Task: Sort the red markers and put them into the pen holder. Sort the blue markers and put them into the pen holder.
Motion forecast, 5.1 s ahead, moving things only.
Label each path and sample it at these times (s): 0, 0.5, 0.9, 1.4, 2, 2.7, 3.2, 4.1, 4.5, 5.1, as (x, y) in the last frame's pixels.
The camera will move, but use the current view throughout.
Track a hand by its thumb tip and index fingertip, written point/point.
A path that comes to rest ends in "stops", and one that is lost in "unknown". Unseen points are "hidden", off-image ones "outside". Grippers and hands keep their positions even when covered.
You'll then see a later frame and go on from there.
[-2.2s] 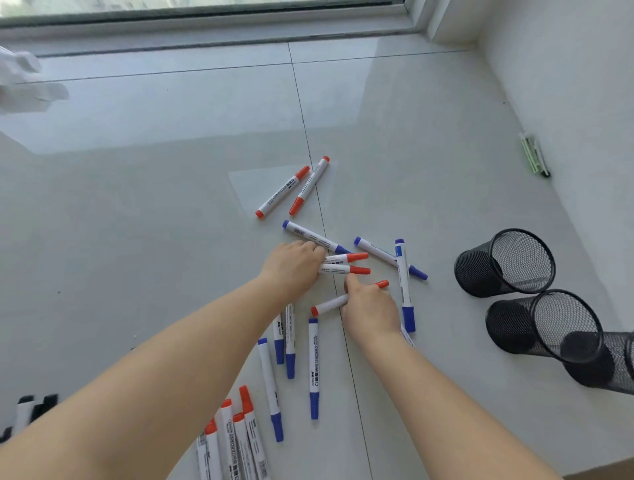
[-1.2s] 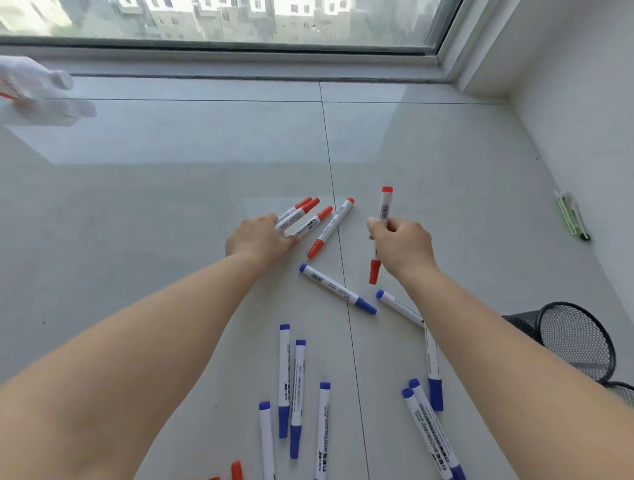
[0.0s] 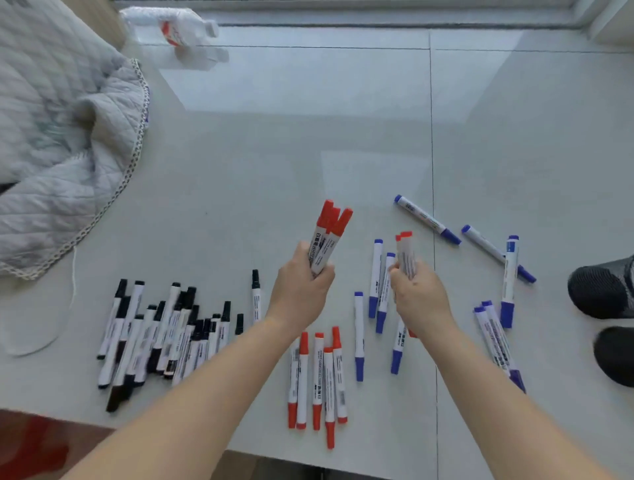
bunch of red markers: (325, 242) (269, 368) (278, 374) (270, 379) (345, 408) stops
bunch of red markers: (407, 272) (347, 349) (345, 356) (340, 363) (367, 378) stops
bunch of blue markers: (368, 307) (368, 307) (368, 307) (368, 307) (368, 307) (368, 307) (400, 307) (437, 318) (439, 331) (421, 375)
bunch of blue markers: (391, 317) (391, 317) (391, 317) (391, 317) (391, 317) (391, 317) (426, 316) (560, 289) (519, 354) (449, 378)
left hand: (329, 260)/(325, 262) (283, 364)/(276, 370) (298, 374)/(279, 361) (302, 377)/(273, 334) (364, 322)/(364, 298) (365, 311)/(370, 277) (386, 282)/(405, 271) (430, 313)/(412, 298) (440, 349)/(431, 359) (421, 371)/(408, 378)
right hand: (394, 267)/(393, 281) (345, 346)/(350, 338) (345, 361)/(363, 336) (321, 378)/(351, 342) (432, 369)/(431, 345) (421, 309)/(392, 287) (429, 329)/(412, 314) (530, 286)/(546, 306) (505, 353)/(496, 354) (443, 386)/(460, 360)

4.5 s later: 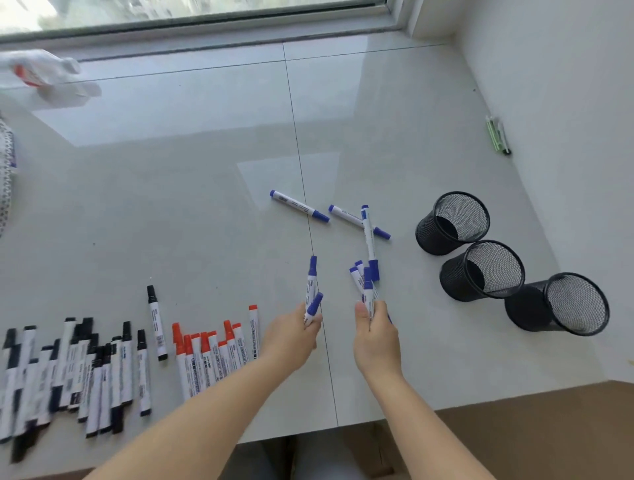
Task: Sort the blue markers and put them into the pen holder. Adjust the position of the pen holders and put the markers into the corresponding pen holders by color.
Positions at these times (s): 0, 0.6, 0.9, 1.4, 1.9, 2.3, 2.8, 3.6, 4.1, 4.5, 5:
black mesh pen holder: (453, 223) (453, 223) (453, 223) (453, 223) (453, 223) (453, 223) (453, 223) (453, 223) (453, 223) (453, 223) (418, 202)
black mesh pen holder: (482, 271) (482, 271) (482, 271) (482, 271) (482, 271) (482, 271) (482, 271) (482, 271) (482, 271) (474, 268) (464, 241)
bunch of blue markers: (312, 297) (310, 338) (319, 337) stops
bunch of blue markers: (369, 297) (334, 334) (341, 347) stops
bunch of blue markers: (299, 206) (299, 206) (299, 206) (306, 207) (324, 206) (355, 225) (300, 323) (298, 335) (300, 354) stops
bunch of blue markers: (359, 279) (359, 279) (359, 279) (367, 285) (380, 234) (407, 274) (355, 331) (351, 328) (363, 342) stops
left hand: (317, 312)/(315, 323) (311, 335)/(304, 345) (304, 301)/(296, 302) (301, 214)/(307, 200) (329, 211)/(323, 209) (365, 223)/(354, 217) (308, 320)/(302, 327) (308, 343)/(287, 311) (360, 276)/(356, 241) (423, 247)/(404, 202) (425, 231)/(398, 191)
right hand: (358, 300)/(358, 303) (330, 342)/(342, 317) (358, 307)/(366, 292) (371, 294)/(374, 286) (378, 245)/(385, 246) (401, 287)/(410, 287) (349, 336)/(360, 337) (340, 342)/(359, 310) (452, 317)/(483, 308) (446, 279)/(487, 269) (430, 254)/(467, 236)

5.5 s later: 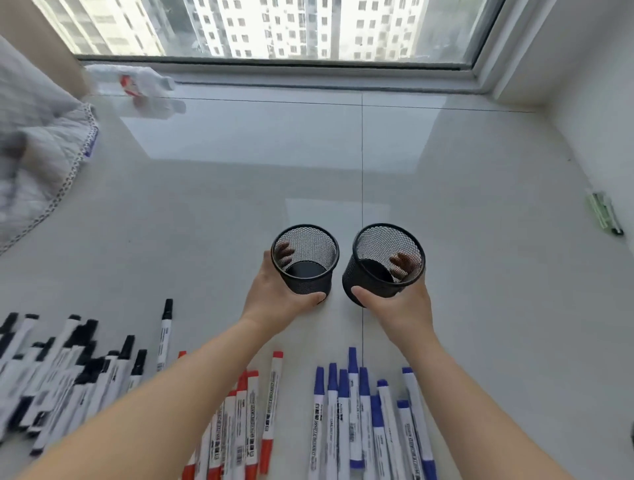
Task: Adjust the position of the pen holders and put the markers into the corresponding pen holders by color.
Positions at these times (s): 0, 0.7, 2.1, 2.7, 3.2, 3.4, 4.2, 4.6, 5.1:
black mesh pen holder: (305, 262) (273, 279) stops
black mesh pen holder: (383, 263) (367, 284) stops
black mesh pen holder: hidden hidden outside (471, 356) (481, 403) stops
bunch of blue markers: (324, 424) (324, 424) (324, 424) (324, 424) (324, 424) (335, 418) (331, 397) (323, 394) (403, 341)
bunch of blue markers: (413, 428) (413, 428) (413, 428) (413, 428) (413, 428) (409, 419) (407, 402) (417, 398) (599, 382)
left hand: (325, 296)/(291, 249) (288, 307)/(250, 257) (405, 365)/(385, 328) (336, 376)/(322, 335) (363, 400)/(315, 355) (351, 396)/(310, 356) (331, 397)/(313, 392) (326, 396)/(320, 415) (429, 328)/(412, 357)
right hand: (351, 289)/(389, 256) (345, 301)/(381, 263) (574, 391)/outside (434, 352)/(477, 321) (400, 418)/(427, 390) (390, 420)/(421, 397) (398, 410)/(428, 399) (409, 411)/(420, 421) (550, 359)/(570, 419)

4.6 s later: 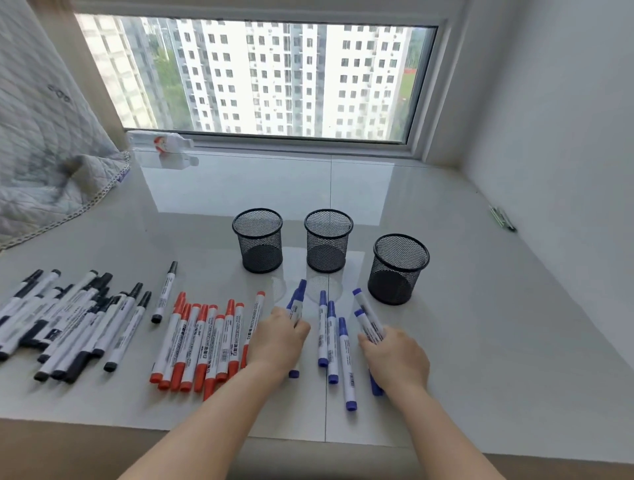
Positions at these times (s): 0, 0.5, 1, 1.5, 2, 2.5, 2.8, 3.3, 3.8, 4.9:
bunch of blue markers: (328, 336) (328, 336) (328, 336) (328, 336) (328, 336) (328, 336) (319, 334) (314, 313) (331, 271) (419, 257)
bunch of blue markers: (352, 361) (352, 361) (352, 361) (352, 361) (352, 361) (352, 361) (352, 352) (354, 331) (446, 236) (455, 272)
bunch of blue markers: (294, 312) (342, 220) (389, 209) (376, 239) (382, 248) (385, 264) (385, 264) (385, 264) (385, 264) hidden
bunch of blue markers: (369, 322) (449, 225) (448, 225) (442, 245) (421, 265) (412, 268) (412, 268) (412, 268) (412, 268) hidden
left hand: (297, 319)/(292, 330) (359, 223)/(350, 239) (407, 204)/(403, 220) (393, 231)/(390, 243) (400, 244)/(389, 243) (339, 288)/(330, 277) (335, 322)/(309, 301) (311, 318)/(302, 321) (342, 275)/(337, 292) (436, 248)/(444, 252)
right hand: (363, 329)/(373, 342) (423, 220)/(440, 253) (440, 206)/(426, 226) (419, 238)/(418, 253) (419, 241)/(424, 245) (400, 309)/(396, 302) (346, 333)/(360, 308) (357, 345)/(362, 332) (442, 207)/(433, 225) (441, 257)/(446, 263)

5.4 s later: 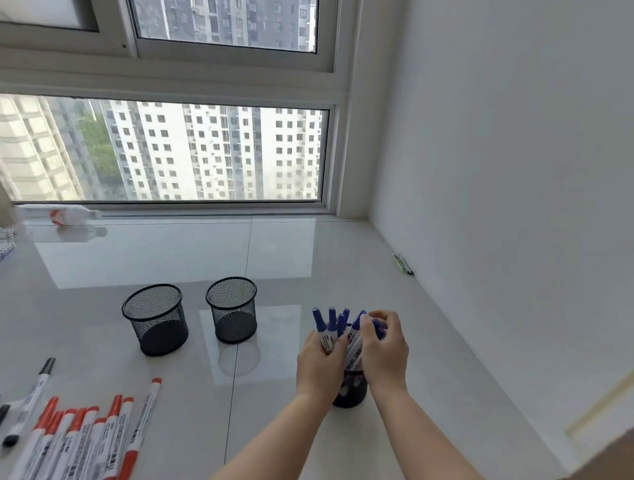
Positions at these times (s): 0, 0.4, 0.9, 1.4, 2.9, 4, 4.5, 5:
black mesh pen holder: (233, 310) (233, 310) (233, 310) (233, 310) (232, 371) (221, 392) stops
black mesh pen holder: (351, 376) (351, 376) (349, 374) (327, 380) (345, 370) stops
bunch of red markers: (45, 442) (45, 442) (45, 442) (45, 442) (45, 442) (63, 429) (64, 423) (44, 390)
bunch of red markers: (134, 432) (134, 432) (134, 432) (134, 432) (134, 432) (145, 404) (149, 402) (173, 352)
left hand: (344, 333)/(344, 325) (347, 335)/(328, 292) (343, 341)/(336, 299) (290, 354)/(279, 315) (56, 452)/(29, 422) (64, 439)/(36, 435) (60, 438)/(43, 452) (55, 401)/(47, 400)
right hand: (363, 315)/(365, 316) (366, 318)/(356, 309) (368, 325)/(361, 307) (319, 335)/(318, 314) (205, 392)/(255, 358) (126, 408)/(170, 393) (134, 404)/(167, 406) (161, 332)/(160, 338)

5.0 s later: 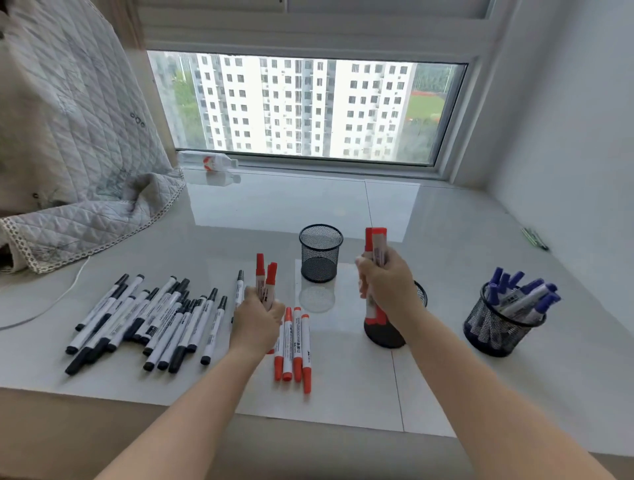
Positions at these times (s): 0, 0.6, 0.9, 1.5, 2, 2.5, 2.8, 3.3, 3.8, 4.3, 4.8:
bunch of red markers: (266, 289) (369, 242) (384, 253) (377, 280) (383, 297) stops
bunch of red markers: (375, 275) (422, 276) (425, 285) (416, 287) (408, 296) stops
bunch of red markers: (283, 346) (283, 346) (283, 346) (283, 346) (283, 346) (283, 346) (272, 344) (267, 353) (286, 329) (363, 264) (393, 273)
bunch of red markers: (302, 348) (302, 348) (302, 348) (302, 348) (302, 348) (302, 348) (301, 348) (317, 322) (432, 264) (423, 285) (442, 293)
left hand: (274, 298)/(268, 297) (389, 237)/(384, 252) (401, 251)/(399, 266) (383, 265)/(364, 246) (359, 265)/(360, 254) (293, 314)/(265, 303) (283, 322)/(254, 316) (270, 334)/(253, 326) (287, 306)/(284, 312) (366, 238)/(364, 259) (384, 249)/(400, 279)
right hand: (360, 259)/(364, 263) (405, 265)/(404, 273) (407, 283)/(416, 284) (408, 275)/(409, 267) (409, 264)/(410, 255) (314, 315)/(314, 308) (289, 321)/(312, 315) (321, 331)/(322, 323) (418, 219)/(419, 251) (411, 263)/(403, 270) (423, 283)/(440, 258)

